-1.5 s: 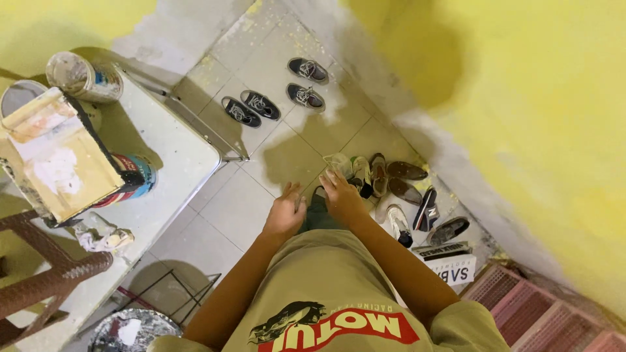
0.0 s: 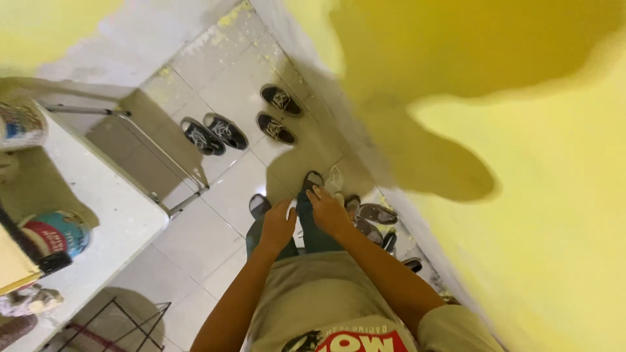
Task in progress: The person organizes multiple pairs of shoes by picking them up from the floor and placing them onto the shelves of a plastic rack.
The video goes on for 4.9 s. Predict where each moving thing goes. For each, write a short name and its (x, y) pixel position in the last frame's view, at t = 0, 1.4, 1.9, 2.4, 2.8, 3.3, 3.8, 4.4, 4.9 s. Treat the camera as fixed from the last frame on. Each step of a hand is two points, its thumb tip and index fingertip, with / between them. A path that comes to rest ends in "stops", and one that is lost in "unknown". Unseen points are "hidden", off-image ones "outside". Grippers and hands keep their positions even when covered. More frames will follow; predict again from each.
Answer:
dark sneaker with white laces: (276, 129) (276, 129) (282, 137) (282, 150) (283, 164) (286, 174) (307, 191) (310, 226) (342, 272)
dark sneaker with white laces: (281, 100) hidden (295, 129) (297, 144) (303, 161) (314, 165) (339, 191) (344, 245) (371, 304)
left hand: (293, 209)/(293, 198) (303, 152)/(298, 143) (299, 158)/(295, 149) (292, 174)/(290, 167) (292, 190)/(293, 182) (300, 202)/(300, 192) (311, 218)/(317, 207) (298, 260)/(311, 250) (318, 303)/(331, 298)

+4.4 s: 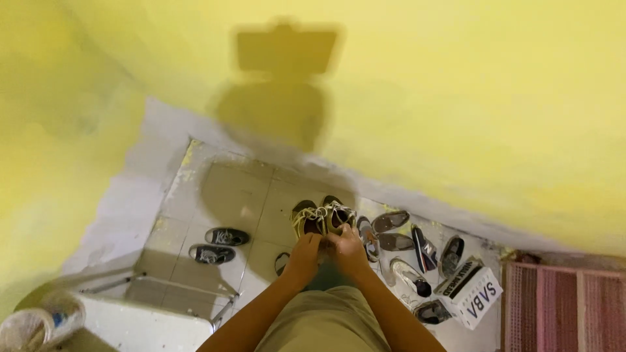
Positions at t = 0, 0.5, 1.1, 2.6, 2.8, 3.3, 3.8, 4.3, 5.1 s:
dark sneaker with white laces: (307, 222) (352, 239) (413, 271) outside outside outside outside outside outside
dark sneaker with white laces: (338, 217) (387, 244) (442, 290) outside outside outside outside outside outside
left hand: (320, 258)/(322, 242) (360, 283)/(365, 270) (401, 310)/(412, 308) outside outside outside outside outside outside
right hand: (329, 248)/(326, 237) (370, 282)/(368, 273) (409, 320)/(412, 305) outside outside outside outside outside outside

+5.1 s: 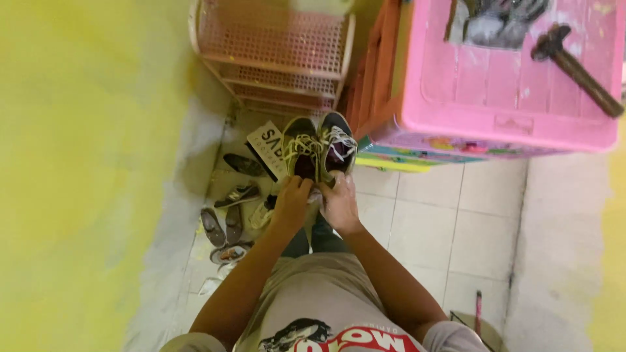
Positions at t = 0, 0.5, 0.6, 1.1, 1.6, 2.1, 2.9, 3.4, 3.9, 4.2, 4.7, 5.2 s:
dark sneaker with white laces: (301, 150) (293, 104) (289, 95) (298, 61) (304, 25) (300, 26) (304, 28) (302, 37) stops
dark sneaker with white laces: (336, 145) (330, 108) (327, 100) (334, 70) (335, 31) (329, 25) (330, 31) (328, 40) stops
left hand: (311, 196)/(311, 185) (286, 154)/(297, 145) (284, 145)/(294, 138) (295, 109)/(297, 105) (299, 75)/(305, 67) (297, 74)/(302, 68) (301, 77)/(306, 66) (282, 97)/(276, 80) (255, 137)/(248, 116) (254, 159)/(249, 140) (274, 174)/(261, 155) (271, 214)/(255, 201)
right hand: (321, 194)/(314, 185) (308, 159)/(305, 146) (305, 152)/(302, 139) (305, 117)/(306, 106) (312, 79)/(310, 72) (300, 71)/(304, 64) (311, 80)/(311, 62) (293, 101)/(298, 83) (277, 135)/(283, 112) (268, 147)/(271, 124) (281, 166)/(276, 142) (283, 191)/(268, 170)

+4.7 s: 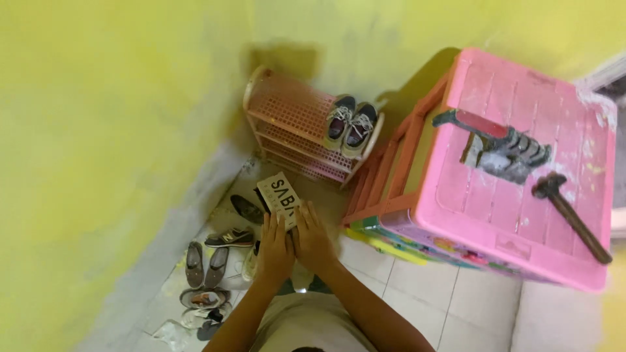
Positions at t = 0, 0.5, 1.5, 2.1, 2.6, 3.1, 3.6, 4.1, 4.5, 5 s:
left hand: (287, 237)/(281, 217) (272, 276)/(261, 259) (234, 279)/(223, 262) (228, 287)/(214, 274) (258, 279)/(242, 272) (266, 298)/(246, 290) (281, 325)/(266, 317) (283, 286)/(270, 283) (280, 268)/(270, 261) (282, 270)/(274, 264)
right hand: (296, 232)/(299, 209) (290, 256)/(283, 232) (270, 252)/(262, 229) (253, 253)/(241, 234) (258, 255)/(241, 242) (266, 275)/(249, 261) (282, 305)/(266, 289) (285, 282)/(273, 268) (279, 263)/(270, 254) unknown

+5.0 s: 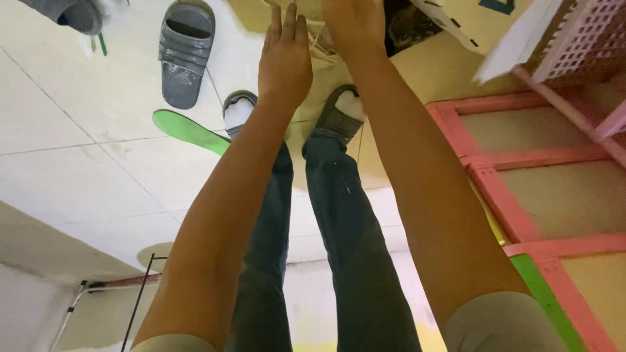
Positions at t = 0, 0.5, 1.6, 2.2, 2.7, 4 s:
white sneaker with black lining: hidden hidden outside outside (289, 75) (341, 337)
left hand: (298, 52)/(299, 16) (291, 59)/(292, 25) outside outside (283, 46)/(292, 25) outside

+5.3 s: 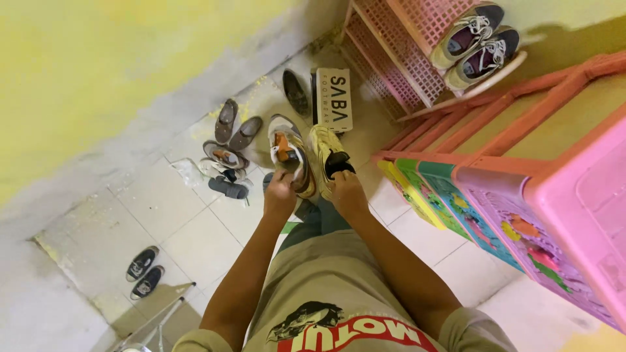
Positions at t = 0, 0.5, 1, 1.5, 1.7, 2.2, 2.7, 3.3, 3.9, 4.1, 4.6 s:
white sneaker with black lining: (330, 156) (356, 126) (377, 109) (374, 83) (370, 79) (375, 85) (395, 72) (430, 20) outside stops
navy and grey sneaker with orange insole: (290, 154) (318, 124) (337, 99) (339, 60) (335, 50) (341, 53) (357, 46) (385, 2) outside outside outside
left hand: (292, 182)/(294, 176) (312, 156)/(317, 150) (329, 131)/(332, 127) (316, 89)/(323, 85) (312, 79)/(319, 74) (317, 78)/(324, 73) (332, 69)/(341, 66) (352, 31)/(361, 26) outside outside outside
right hand: (329, 183)/(333, 177) (345, 156)/(353, 151) (361, 137)/(369, 133) (352, 109)/(360, 108) (347, 103)/(355, 103) (350, 107)/(357, 108) (367, 97)/(374, 98) (393, 52)/(399, 49) (412, 12)/(414, 14) (413, 12)/(416, 16) (407, 12)/(415, 10)

